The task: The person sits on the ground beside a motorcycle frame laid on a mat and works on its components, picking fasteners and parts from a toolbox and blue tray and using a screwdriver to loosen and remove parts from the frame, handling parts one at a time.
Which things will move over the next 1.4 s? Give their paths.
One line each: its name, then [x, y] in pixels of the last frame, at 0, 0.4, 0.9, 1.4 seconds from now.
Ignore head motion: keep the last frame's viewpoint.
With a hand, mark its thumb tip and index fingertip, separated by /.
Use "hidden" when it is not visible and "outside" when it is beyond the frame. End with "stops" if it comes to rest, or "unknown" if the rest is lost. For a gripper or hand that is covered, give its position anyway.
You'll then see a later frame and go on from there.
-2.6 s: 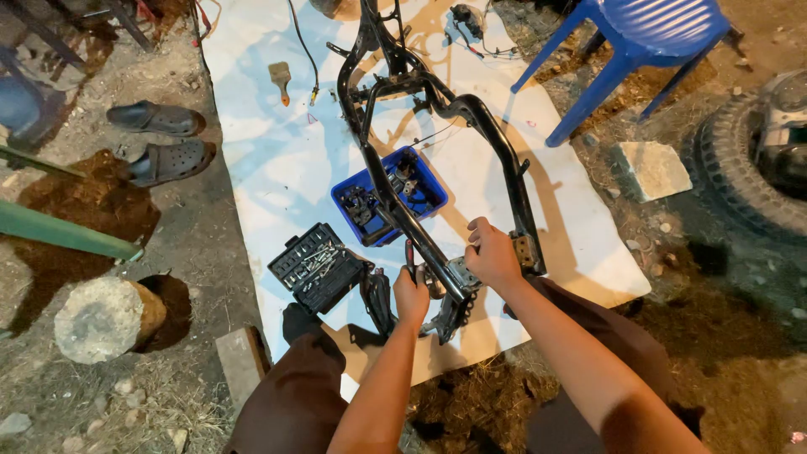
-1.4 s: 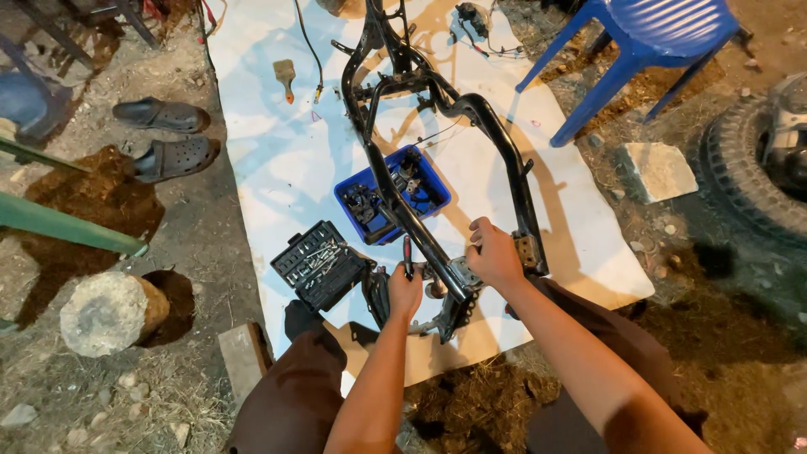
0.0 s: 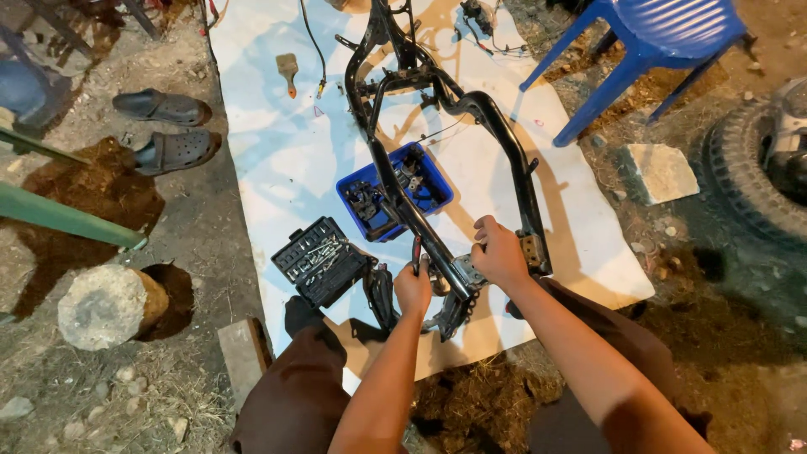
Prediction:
black and red handled screwdriver: [416, 253] [416, 253] [402, 259] [390, 264]
left hand: [424, 258]/[426, 270] [427, 261]/[425, 272] [416, 267]/[420, 268] [409, 266]/[413, 266]

